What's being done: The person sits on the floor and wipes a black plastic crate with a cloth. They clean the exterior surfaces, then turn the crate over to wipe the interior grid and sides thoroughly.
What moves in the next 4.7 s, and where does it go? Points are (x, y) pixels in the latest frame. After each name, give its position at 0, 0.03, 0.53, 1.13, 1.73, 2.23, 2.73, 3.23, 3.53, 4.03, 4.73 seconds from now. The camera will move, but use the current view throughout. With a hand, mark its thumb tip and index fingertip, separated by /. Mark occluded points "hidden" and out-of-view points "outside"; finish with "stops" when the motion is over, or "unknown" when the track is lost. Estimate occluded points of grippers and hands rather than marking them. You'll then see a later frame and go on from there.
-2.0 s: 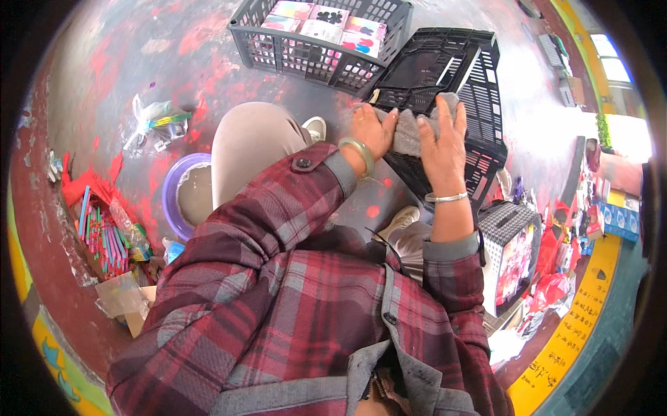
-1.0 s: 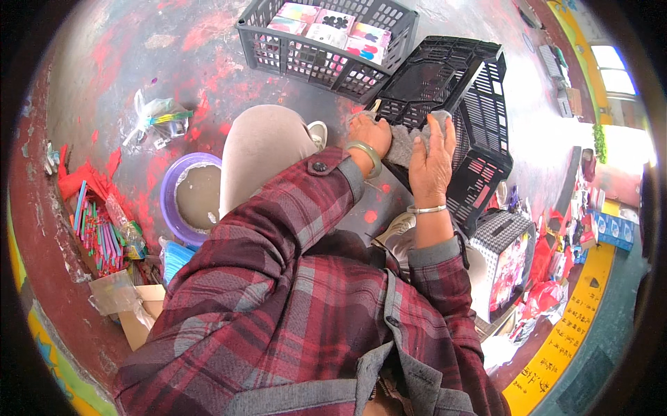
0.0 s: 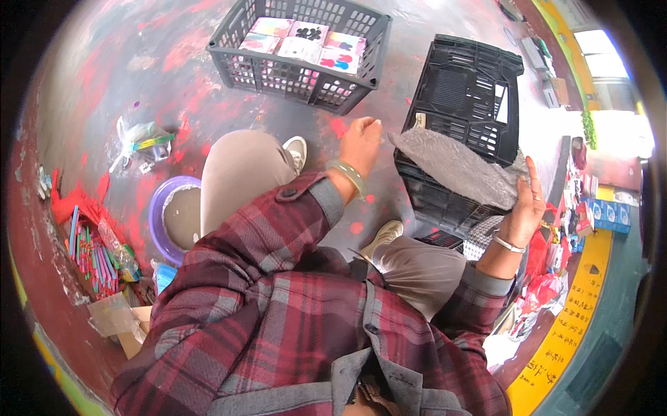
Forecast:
black plastic crate: (462, 130) (465, 130) (477, 136) (471, 130) (479, 133) (480, 129) (480, 135) stops
grey cleaning cloth: (464, 168) (469, 172) (554, 217) (482, 61) (478, 61) (484, 49) (463, 64) (465, 62) (443, 61) (455, 62) (497, 78)
left hand: (380, 120)/(379, 118) (381, 121)/(379, 118) (437, 128)/(439, 133) (429, 134)/(426, 137) (444, 144)/(437, 130) (442, 137)/(437, 127) (443, 143)/(439, 133) (439, 141)/(433, 131) (437, 142)/(431, 131) (436, 140)/(433, 131) (432, 144)/(431, 135)
right hand: (518, 180)/(526, 160) (525, 183)/(533, 162) (623, 230)/(620, 209) (490, 69)/(484, 54) (458, 67)/(446, 52) (494, 60)/(487, 54) (480, 69)/(459, 55) (494, 100)/(483, 81) (467, 93)/(452, 73) (487, 92)/(483, 87) (506, 89)/(493, 75)

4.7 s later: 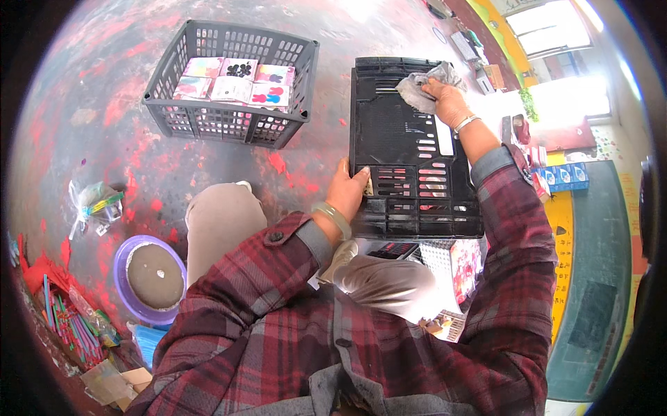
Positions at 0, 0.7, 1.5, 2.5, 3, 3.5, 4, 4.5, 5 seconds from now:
grey cleaning cloth: (425, 87) (377, 112) (392, 197) (388, 199) (415, 203) (464, 200) (452, 202) (506, 217) (449, 166)
left hand: (365, 168)/(363, 159) (339, 151)/(356, 159) (348, 140)/(382, 149) (353, 144)/(385, 154) (352, 144)/(377, 153) (350, 147)/(377, 153) (348, 150)/(375, 157) (347, 148)/(372, 157) (341, 141)/(375, 152)
right hand: (435, 97)/(421, 85) (376, 139)/(363, 122) (416, 237)/(405, 227) (399, 237)/(384, 204) (446, 231)/(438, 213) (478, 218)/(477, 201) (455, 224)/(453, 204) (529, 216)/(522, 203) (471, 204)/(458, 184)

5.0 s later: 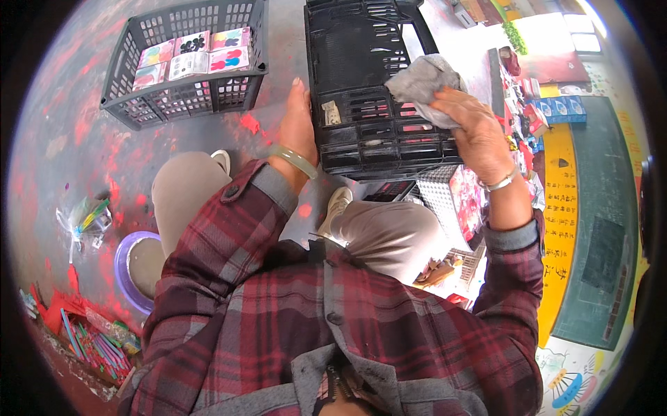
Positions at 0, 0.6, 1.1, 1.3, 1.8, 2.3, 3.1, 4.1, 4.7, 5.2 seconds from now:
black plastic crate: (377, 85) (383, 85) (393, 80) (392, 80) (389, 80) (384, 82) (383, 79) (401, 93) (414, 97) (416, 99)
grey cleaning cloth: (425, 85) (397, 116) (418, 107) (450, 106) (432, 107) (422, 114) (381, 118) (443, 142) (429, 155) (463, 159)
left hand: (297, 81)/(340, 85) (300, 75)/(349, 80) (311, 74)/(361, 78) (312, 74)/(360, 77) (314, 73)/(360, 74) (314, 80)/(359, 79) (314, 76)/(355, 80) (327, 87)/(364, 91) (339, 85)/(378, 92) (343, 80)/(381, 92)
right hand: (460, 126)/(440, 104) (389, 167)/(381, 143) (424, 143)/(426, 141) (484, 117)/(484, 108) (411, 151)/(404, 133) (385, 158)/(371, 141) (352, 160)/(334, 135) (446, 154)/(456, 128) (420, 161)/(408, 140) (429, 150)/(425, 135)

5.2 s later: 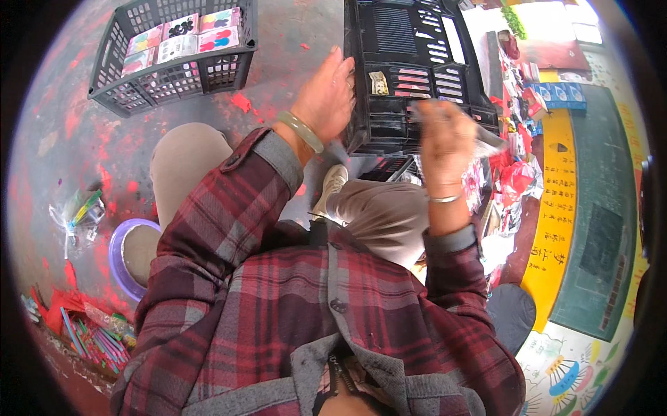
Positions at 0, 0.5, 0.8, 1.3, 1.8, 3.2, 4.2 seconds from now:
black plastic crate: (413, 67) (416, 63) (414, 63) (425, 63) (408, 66) (407, 56) (401, 56)
grey cleaning cloth: (464, 129) (387, 137) (368, 166) (369, 156) (476, 130) (470, 94) (491, 112)
left hand: (334, 47)/(375, 60) (330, 44)/(374, 59) (327, 45)/(370, 61) (352, 49)/(375, 61) (368, 81)/(356, 58) (366, 82)/(357, 56) (359, 82)/(350, 57)
right hand: (427, 120)/(423, 104) (359, 183)/(348, 167) (345, 186)/(348, 183) (344, 184)/(332, 177) (494, 138)/(492, 126) (465, 97)/(476, 89) (491, 122)/(495, 98)

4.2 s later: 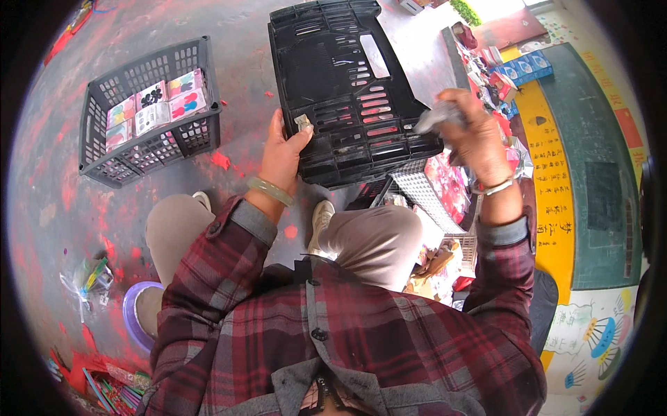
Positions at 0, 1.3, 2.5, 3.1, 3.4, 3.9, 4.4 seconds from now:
grey cleaning cloth: (440, 118) (395, 142) (351, 146) (497, 115) (432, 137) (424, 137) (411, 131)
right hand: (443, 127)/(440, 103) (409, 151)/(399, 144) (351, 145)/(341, 134) (548, 103)/(537, 91) (444, 143)/(445, 130) (431, 155)/(429, 139) (414, 152)/(405, 137)

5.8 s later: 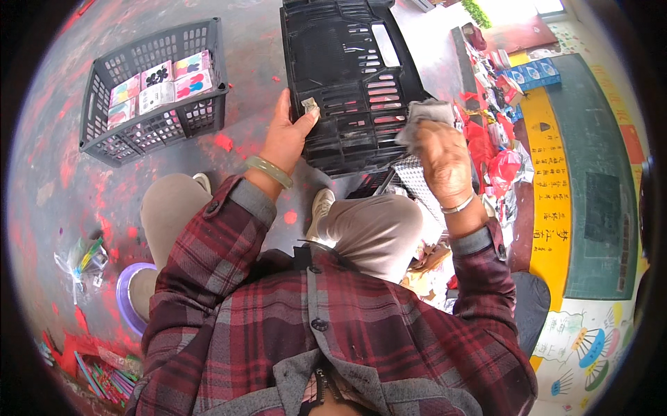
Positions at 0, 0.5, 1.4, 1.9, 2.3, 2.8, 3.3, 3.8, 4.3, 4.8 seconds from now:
black plastic crate: (349, 83) (339, 84) (337, 74) (317, 40) (307, 33) (300, 32) (289, 34) (289, 34) (301, 39) (303, 40)
grey cleaning cloth: (425, 121) (472, 141) (399, 35) outside (401, 5) (367, 13) (340, 10) (312, 52) (319, 59) (345, 11)
left hand: (314, 109)/(299, 86) (296, 115)/(282, 90) (273, 82)/(269, 64) (282, 48)/(259, 13) (286, 46)/(273, 6) (288, 51)/(282, 6) (248, 14)/(267, 9) (208, 4)/(259, 9) (284, 35)/(267, 23) (293, 30)/(281, 14)
right hand: (431, 144)/(425, 126) (506, 149)/(491, 124) (420, 25)/(410, 43) outside outside (336, 13)/(337, 11) (314, 26)/(298, 16) (280, 45)/(277, 35) (336, 49)/(330, 32) (342, 30)/(360, 3)

